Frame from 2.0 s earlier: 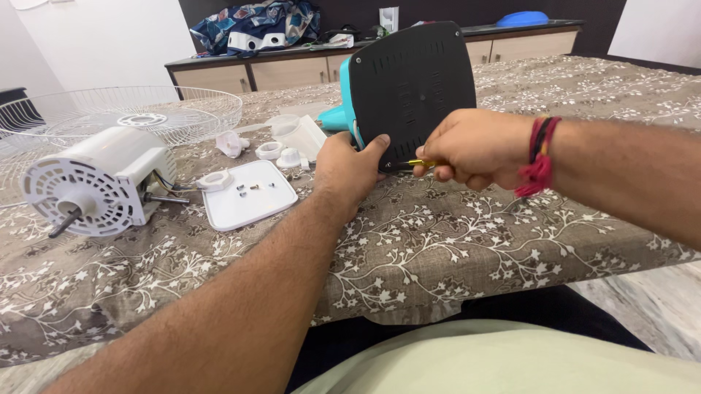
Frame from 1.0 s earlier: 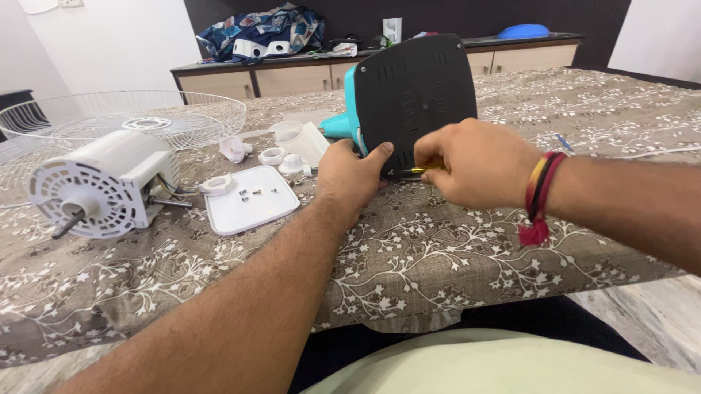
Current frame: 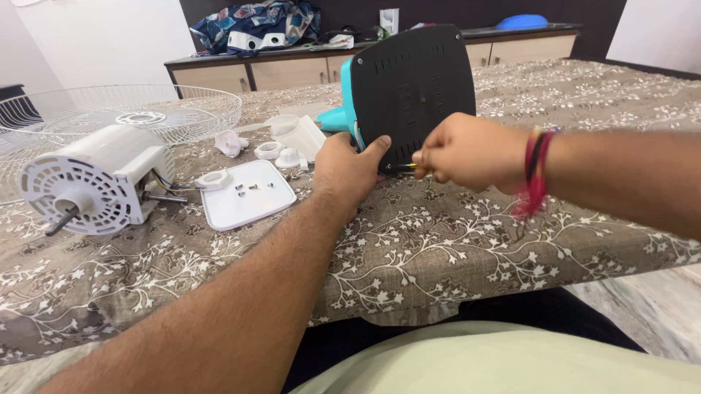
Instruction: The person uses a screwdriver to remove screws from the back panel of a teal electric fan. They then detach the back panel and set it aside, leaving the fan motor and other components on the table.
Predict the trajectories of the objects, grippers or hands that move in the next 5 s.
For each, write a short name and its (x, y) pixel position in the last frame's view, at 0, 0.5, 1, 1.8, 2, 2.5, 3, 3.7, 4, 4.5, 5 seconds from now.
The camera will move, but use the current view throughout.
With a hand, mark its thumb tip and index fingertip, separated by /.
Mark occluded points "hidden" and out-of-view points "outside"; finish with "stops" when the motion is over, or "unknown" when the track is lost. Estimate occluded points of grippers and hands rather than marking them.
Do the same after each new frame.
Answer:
right hand: (418, 159)/(423, 179) (434, 160)/(423, 157) (412, 152)/(419, 173) (416, 154)/(417, 176) (421, 153)/(428, 158) (422, 158)/(417, 162) (416, 165)/(415, 167) (418, 171)/(428, 172) (429, 169)/(421, 165) (411, 158)/(415, 180) (421, 170)/(427, 173)

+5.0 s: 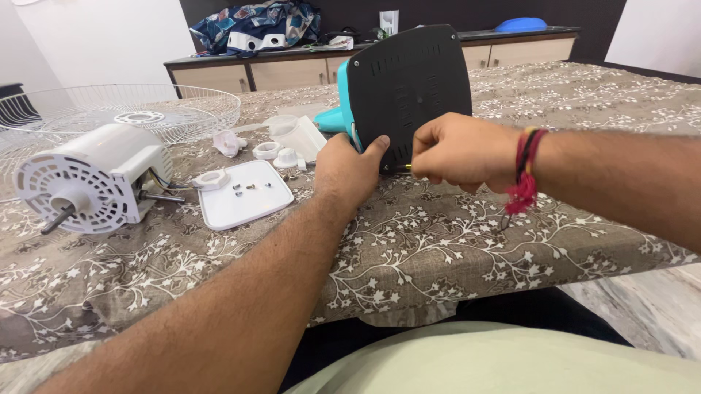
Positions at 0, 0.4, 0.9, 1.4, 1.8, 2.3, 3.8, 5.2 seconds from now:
yellow screwdriver: (414, 166) (410, 169) (416, 167) (403, 151) (395, 148) (396, 146) (418, 127) (406, 141)
left hand: (383, 141)/(366, 152) (382, 143)/(364, 157) (383, 140)/(363, 149) (371, 126)/(364, 155) (363, 123)/(368, 146) (365, 124)/(368, 148) (236, 195)/(231, 190) (391, 149)/(384, 160)
right hand: (418, 172)/(424, 176) (410, 166)/(418, 175) (403, 177)/(422, 193) (389, 173)/(402, 177) (383, 165)/(393, 168) (385, 173)/(392, 173) (402, 137)/(406, 148) (389, 160)/(389, 151)

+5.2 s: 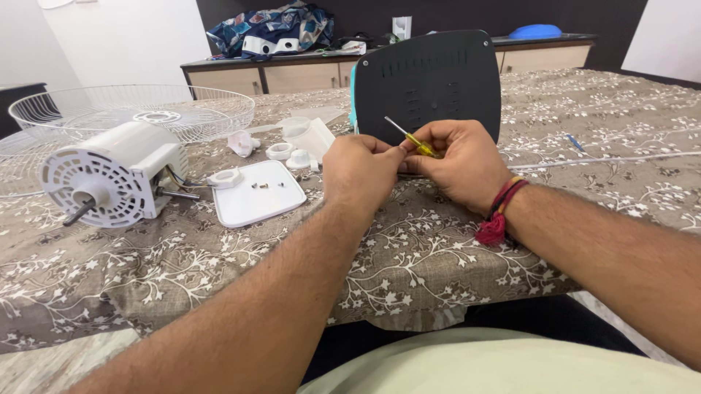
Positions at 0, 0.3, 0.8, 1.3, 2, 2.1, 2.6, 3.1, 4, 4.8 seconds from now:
teal fan base with black panel: (426, 98) (426, 98) (430, 98) (436, 100) (432, 102) (429, 101) (418, 91) (401, 85) (395, 88) (406, 75)
yellow screwdriver: (417, 143) (418, 143) (495, 106) (490, 116) (523, 111) (520, 114) (532, 110) (487, 128) (501, 103) (479, 124)
small silver screw: hidden hidden hidden (394, 163) (384, 165) (384, 168) (396, 173) (411, 170) (453, 148) (488, 76)
left hand: (402, 151)/(395, 162) (399, 152)/(398, 161) (385, 166)/(354, 151) (390, 161)/(369, 144) (379, 143)/(358, 141) (377, 142)/(358, 139) (378, 153)/(350, 148) (348, 117)/(344, 135) (373, 110)/(363, 130) (391, 122)/(380, 121)
right hand: (400, 162)/(400, 153) (403, 159)/(403, 155) (469, 106)/(465, 111) (462, 116)/(462, 122) (497, 109)/(499, 115) (495, 114)/(497, 124) (517, 79)/(513, 92) (474, 99)/(460, 98) (482, 90)/(480, 96) (462, 114)/(454, 122)

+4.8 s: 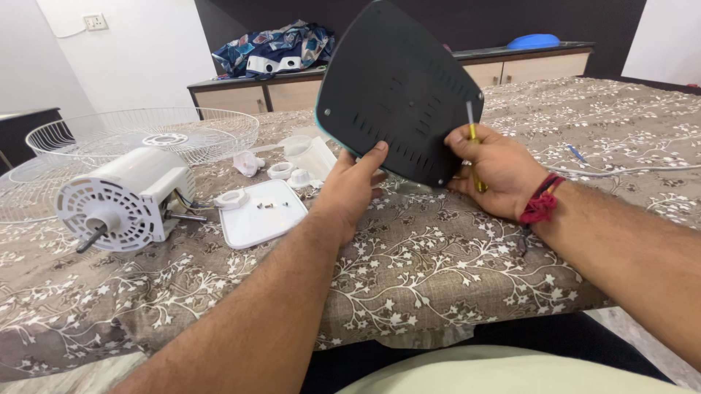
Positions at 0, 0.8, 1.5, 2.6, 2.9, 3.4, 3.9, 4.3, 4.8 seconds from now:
teal fan base with black panel: (400, 98) (414, 129) (389, 99) (420, 115) (430, 113) (423, 115) stops
yellow screwdriver: (474, 142) (501, 129) (466, 143) (480, 123) (437, 177) (435, 179) (426, 184) stops
small silver screw: (480, 96) (473, 66) (394, 20) (366, 56) (378, 48) (355, 65) (360, 62) stops
left hand: (387, 145)/(377, 143) (368, 156)/(356, 150) (375, 154)/(360, 146) (404, 185)/(376, 175) (393, 162)/(372, 146) (397, 182)/(375, 175) (398, 187)/(378, 174) stops
right hand: (457, 134)/(450, 141) (476, 130)/(480, 134) (439, 134)/(436, 142) (455, 135)/(455, 137) (422, 198)/(421, 197) (422, 202)/(424, 197) (414, 202)/(415, 202) stops

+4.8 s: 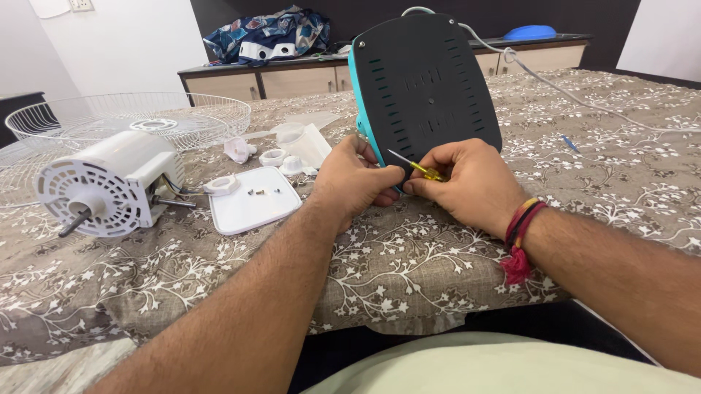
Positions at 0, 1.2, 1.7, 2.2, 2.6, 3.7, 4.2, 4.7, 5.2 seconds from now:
yellow screwdriver: (422, 169) (465, 189) (466, 187) (460, 176) (436, 170) (426, 170) (435, 151) (435, 155) (433, 162)
small silver screw: (402, 193) (412, 183) stops
left hand: (398, 175)/(376, 160) (399, 179)/(380, 142) (399, 180)/(382, 143) (406, 181)/(381, 141) (404, 182)/(393, 159) (406, 179)/(395, 166) stops
right hand: (409, 188)/(417, 187) (455, 194)/(455, 184) (457, 193)/(458, 182) (451, 179)/(454, 174) (444, 184)/(439, 158) (429, 161)/(452, 156) (435, 159)/(445, 155) (437, 166)/(434, 154) (430, 151)/(443, 154)

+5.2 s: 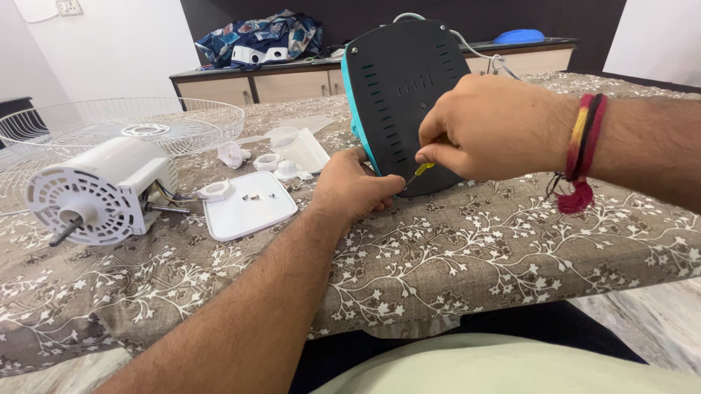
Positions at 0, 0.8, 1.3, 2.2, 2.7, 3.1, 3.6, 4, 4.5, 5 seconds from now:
yellow screwdriver: (425, 166) (422, 177) (428, 170) (424, 177) (433, 169) (418, 183) (421, 185) (422, 188) (420, 184) (433, 184)
small silver screw: (354, 50) (352, 51) (352, 50) (347, 52) (344, 53) (342, 54) stops
left hand: (398, 186)/(387, 172) (399, 185)/(385, 169) (398, 186)/(379, 163) (396, 185)/(380, 166) (387, 152)/(380, 163) stops
right hand: (422, 156)/(435, 158) (438, 168)/(458, 167) (434, 175)/(437, 168) (432, 171)/(445, 168) (434, 183)/(442, 173) (429, 182)/(445, 186) (432, 191)/(462, 194) (433, 188)/(448, 195) (422, 186)/(437, 191) (430, 191)/(438, 184)

